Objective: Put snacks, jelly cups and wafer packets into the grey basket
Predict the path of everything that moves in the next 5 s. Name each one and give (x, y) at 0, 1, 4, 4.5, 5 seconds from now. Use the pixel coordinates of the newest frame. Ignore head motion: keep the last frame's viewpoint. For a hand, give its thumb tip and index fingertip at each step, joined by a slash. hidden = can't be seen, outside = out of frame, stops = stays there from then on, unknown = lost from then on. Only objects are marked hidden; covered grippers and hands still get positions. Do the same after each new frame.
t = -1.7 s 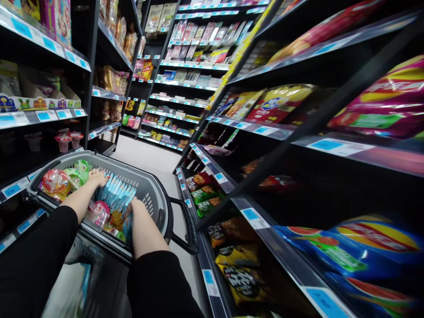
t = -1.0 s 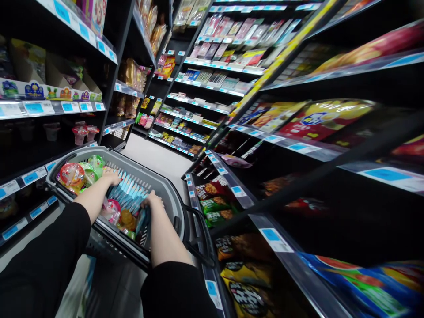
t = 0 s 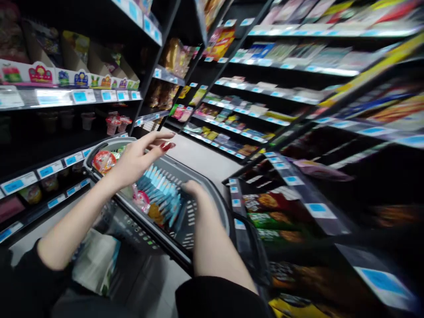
left hand: (160, 151)/(167, 143) (42, 246)/(49, 242) unknown

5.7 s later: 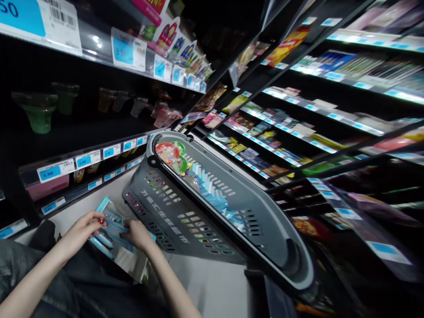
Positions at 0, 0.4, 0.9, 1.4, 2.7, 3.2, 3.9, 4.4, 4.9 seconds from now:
light blue wafer packet: (116, 231) (112, 252) (106, 275) (108, 222) (305, 244) (279, 239) (254, 233) stops
left hand: (105, 222)/(108, 220) (112, 233)/(126, 236) (116, 244)/(116, 240) (103, 217)/(102, 202) unknown
right hand: (123, 238)/(124, 232) (112, 288)/(95, 280) (122, 238)/(123, 242) (126, 234)/(123, 233) (334, 241)/(313, 246) (262, 225)/(271, 227) (106, 255)/(108, 241) (104, 247)/(102, 242) (111, 234)/(110, 233)

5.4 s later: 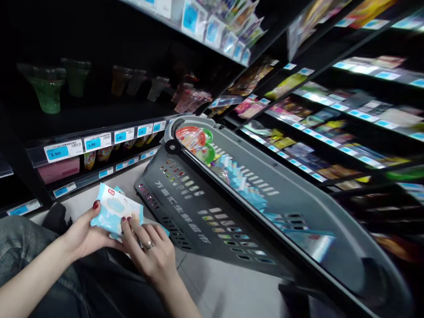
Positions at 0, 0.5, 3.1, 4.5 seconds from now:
light blue wafer packet: (119, 212) (131, 223) hidden (301, 205)
left hand: (104, 202)/(125, 204) (117, 222)/(125, 205) (125, 222)/(129, 224) (122, 223)/(126, 212)
right hand: (126, 235)/(121, 222) (156, 219)/(154, 220) unknown

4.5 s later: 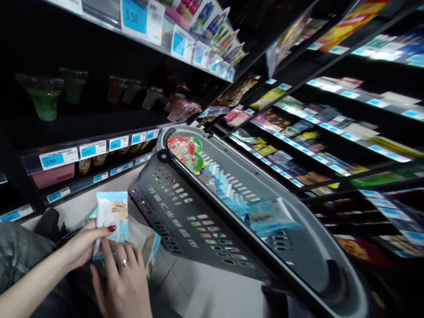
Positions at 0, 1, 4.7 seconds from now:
light blue wafer packet: (112, 223) (118, 239) (276, 218)
left hand: (114, 231)/(118, 219) (107, 212)/(105, 210) (119, 233)/(123, 235)
right hand: (104, 262)/(105, 243) (129, 253)/(127, 232) (151, 264)/(134, 221)

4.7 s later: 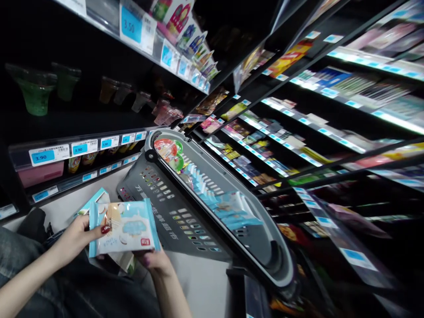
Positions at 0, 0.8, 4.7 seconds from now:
light blue wafer packet: (123, 227) (125, 263) hidden
left hand: (111, 226)/(114, 229) (113, 242)/(117, 239) unknown
right hand: (140, 253)/(124, 216) (130, 233)/(127, 219) outside/(33, 307)

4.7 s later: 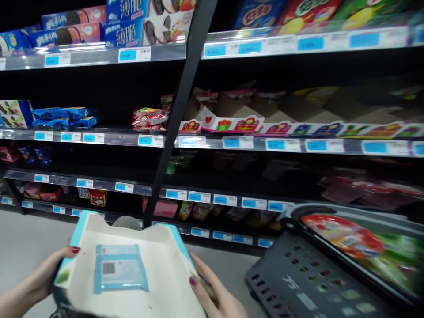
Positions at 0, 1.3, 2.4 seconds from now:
teal cardboard wafer display box: (123, 269) (100, 212) hidden
left hand: (80, 252)/(85, 248) (82, 201)/(84, 207) unknown
right hand: (186, 269)/(181, 250) (179, 268)/(172, 265) (179, 281)/(175, 275)

